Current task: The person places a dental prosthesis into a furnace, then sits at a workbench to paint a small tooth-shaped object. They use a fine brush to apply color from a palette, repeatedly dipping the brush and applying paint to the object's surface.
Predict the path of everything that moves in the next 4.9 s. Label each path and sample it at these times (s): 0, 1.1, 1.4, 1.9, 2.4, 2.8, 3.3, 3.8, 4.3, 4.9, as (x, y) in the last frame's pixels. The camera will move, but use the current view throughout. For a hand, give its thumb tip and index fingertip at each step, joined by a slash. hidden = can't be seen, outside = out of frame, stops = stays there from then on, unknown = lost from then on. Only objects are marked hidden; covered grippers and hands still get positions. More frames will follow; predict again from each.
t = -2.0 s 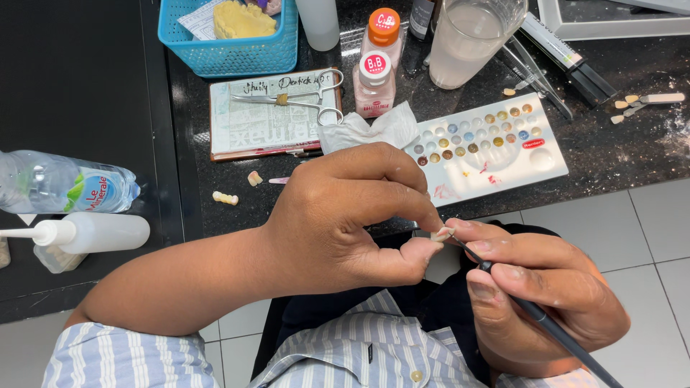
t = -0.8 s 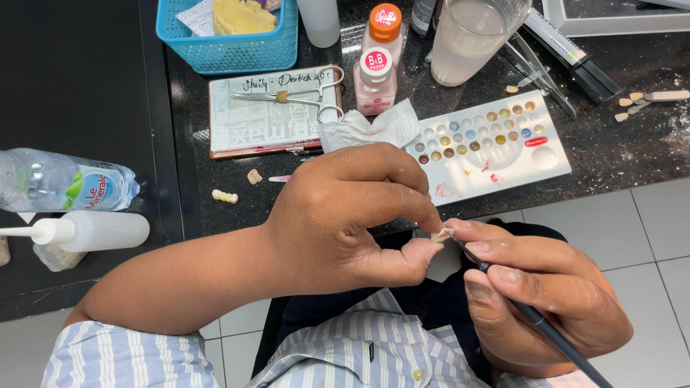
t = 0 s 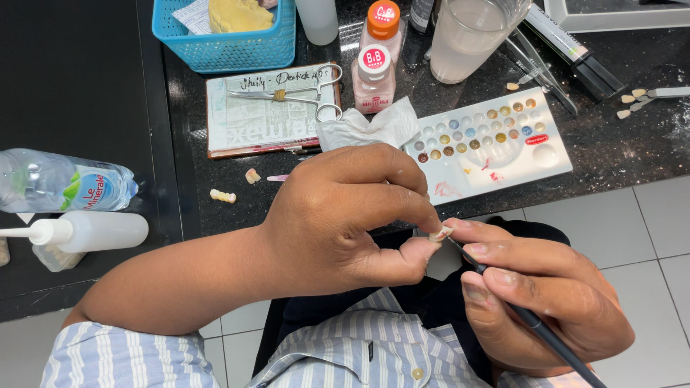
small tooth-shaped dental prosthesis with pink gum: (440, 234) (442, 233) (442, 233) (442, 234) (442, 233) (443, 233) (443, 233) (443, 232) (444, 232) (438, 210)
fine dark-handled paintbrush: (529, 318) (531, 318) (531, 321) (534, 317) (535, 315) (534, 314) (537, 315) (537, 315) (537, 314) (575, 251)
left hand: (433, 245)/(432, 224) (432, 245)/(430, 225) (426, 246)/(424, 226) (430, 245)/(429, 225) (431, 245)/(429, 225) (431, 244)/(429, 225) (431, 245)/(430, 225) (431, 246)/(430, 223) (433, 244)/(432, 221) (429, 228)/(425, 202)
right hand: (463, 276)/(498, 269) (465, 271)/(499, 267) (465, 276)/(498, 269) (469, 273)/(504, 266) (468, 274)/(503, 264) (468, 274)/(504, 264) (470, 274)/(506, 263) (471, 271)/(504, 263) (469, 271)/(505, 260) (495, 208)/(509, 206)

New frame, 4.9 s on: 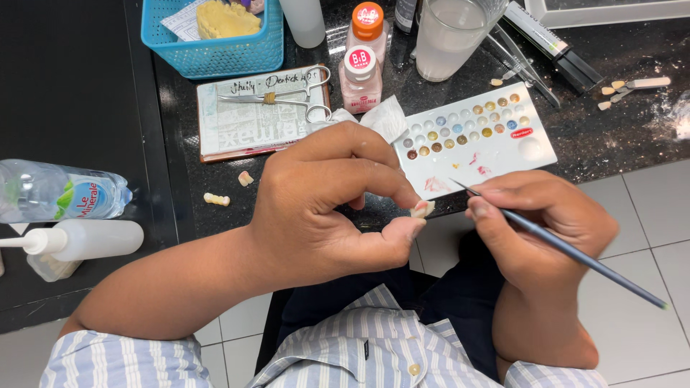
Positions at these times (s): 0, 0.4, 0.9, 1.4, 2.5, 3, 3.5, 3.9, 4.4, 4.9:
small tooth-shaped dental prosthesis with pink gum: (422, 209) (424, 208) (428, 214) (429, 214) (429, 216) (431, 222) (434, 230) stops
fine dark-handled paintbrush: (557, 242) (536, 244) (535, 243) (537, 245) (541, 244) (563, 271) (548, 306) (532, 309) stops
left hand: (414, 226)/(408, 202) (415, 226)/(408, 202) (418, 228)/(415, 205) (420, 228)/(416, 205) (416, 229)/(413, 207) (421, 243)/(411, 220) (425, 247)/(416, 226) stops
right hand: (480, 203)/(494, 201) (459, 201)/(471, 199) (460, 201)/(470, 199) (458, 208)/(468, 200) (462, 209)/(473, 206) (516, 254)/(525, 240) (480, 268)/(507, 262) (463, 272)/(495, 267) stops

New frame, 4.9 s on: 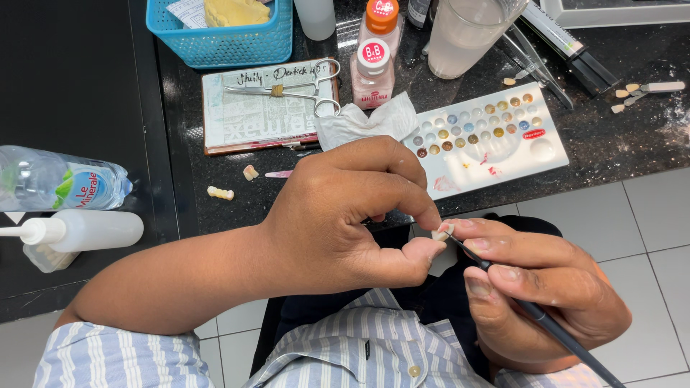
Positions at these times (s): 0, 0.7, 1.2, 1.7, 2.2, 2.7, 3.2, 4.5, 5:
small tooth-shaped dental prosthesis with pink gum: (443, 232) (443, 230) (439, 215) (442, 216) (442, 217) (442, 217) (446, 226) (446, 233) (445, 233)
fine dark-handled paintbrush: (538, 314) (556, 317) (547, 231) (552, 236) (547, 238) (573, 233) (576, 290) (546, 314) (543, 314)
left hand: (434, 248)/(426, 224) (436, 244)/(427, 225) (432, 232)/(422, 207) (431, 230)/(425, 208) (434, 231)/(427, 208) (433, 233)/(426, 209) (432, 250)/(425, 222) (439, 250)/(429, 226) (439, 249)/(427, 227)
right hand: (472, 274)/(501, 268) (492, 264)/(523, 260) (468, 209)/(489, 199) (476, 198)/(491, 197) (470, 199)/(485, 197) (489, 208)/(500, 209) (526, 266)/(546, 253) (482, 278)/(512, 272) (479, 280)/(512, 275)

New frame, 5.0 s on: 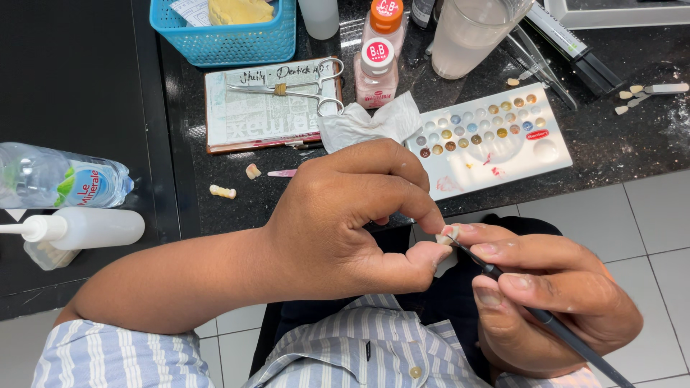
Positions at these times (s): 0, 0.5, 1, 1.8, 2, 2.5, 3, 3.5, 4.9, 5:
fine dark-handled paintbrush: (544, 317) (551, 315) (550, 315) (602, 280) (595, 235) (567, 243) (560, 245) (555, 243) (563, 306) (563, 308)
right hand: (481, 282)/(513, 278) (489, 281)/(521, 275) (490, 280)/(518, 274) (525, 231)/(547, 226) (509, 199)/(525, 196) (486, 210)/(497, 206) (481, 220)/(493, 213) (476, 219)/(485, 213) (493, 270)/(529, 265) (491, 269)/(526, 265)

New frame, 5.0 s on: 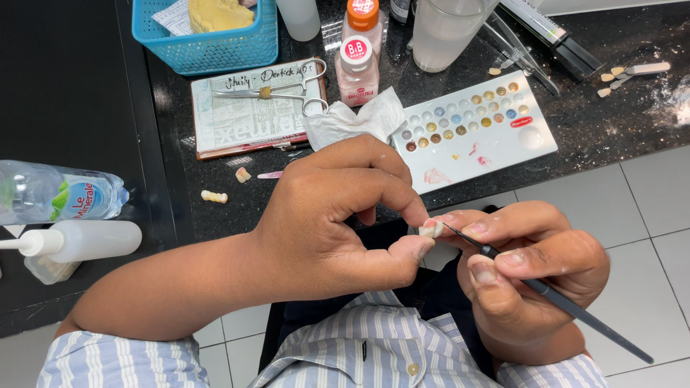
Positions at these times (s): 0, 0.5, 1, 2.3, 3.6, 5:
small tooth-shaped dental prosthesis with pink gum: (431, 228) (424, 227) (411, 233) (417, 221) (420, 231) (419, 229)
fine dark-handled paintbrush: (548, 292) (663, 175) (589, 202) (583, 246) (535, 295) (533, 299)
left hand: (422, 250)/(415, 224) (414, 244)/(409, 216) (409, 248)/(402, 217) (410, 242)/(400, 212) (416, 248)/(407, 221) (414, 247)/(408, 221)
right hand: (478, 259)/(511, 252) (593, 147)/(614, 142) (515, 175)/(539, 173) (538, 241)/(549, 223) (459, 260)/(500, 250) (457, 271)/(500, 258)

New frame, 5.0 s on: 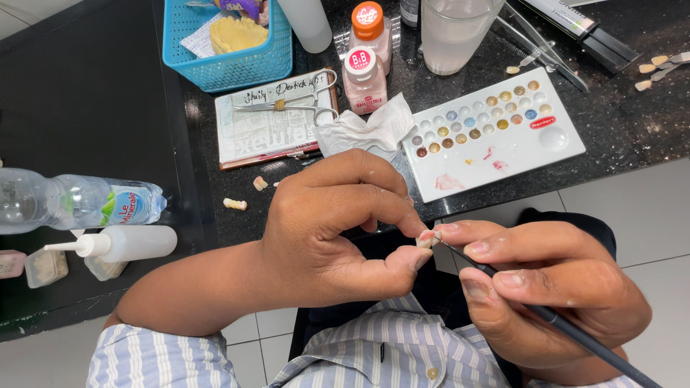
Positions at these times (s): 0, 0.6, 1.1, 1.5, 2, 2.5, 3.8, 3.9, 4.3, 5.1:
fine dark-handled paintbrush: (549, 315) (550, 313) (623, 215) (637, 201) (640, 205) (639, 206) (550, 318) (551, 318) (547, 321) (545, 319)
right hand: (468, 281)/(512, 270) (467, 276)/(509, 262) (530, 181)/(559, 173) (541, 173)/(567, 174) (539, 176)/(565, 182) (556, 196)/(571, 192) (472, 276)/(518, 269) (473, 276)/(520, 269) (469, 277)/(513, 273) (467, 274)/(511, 270)

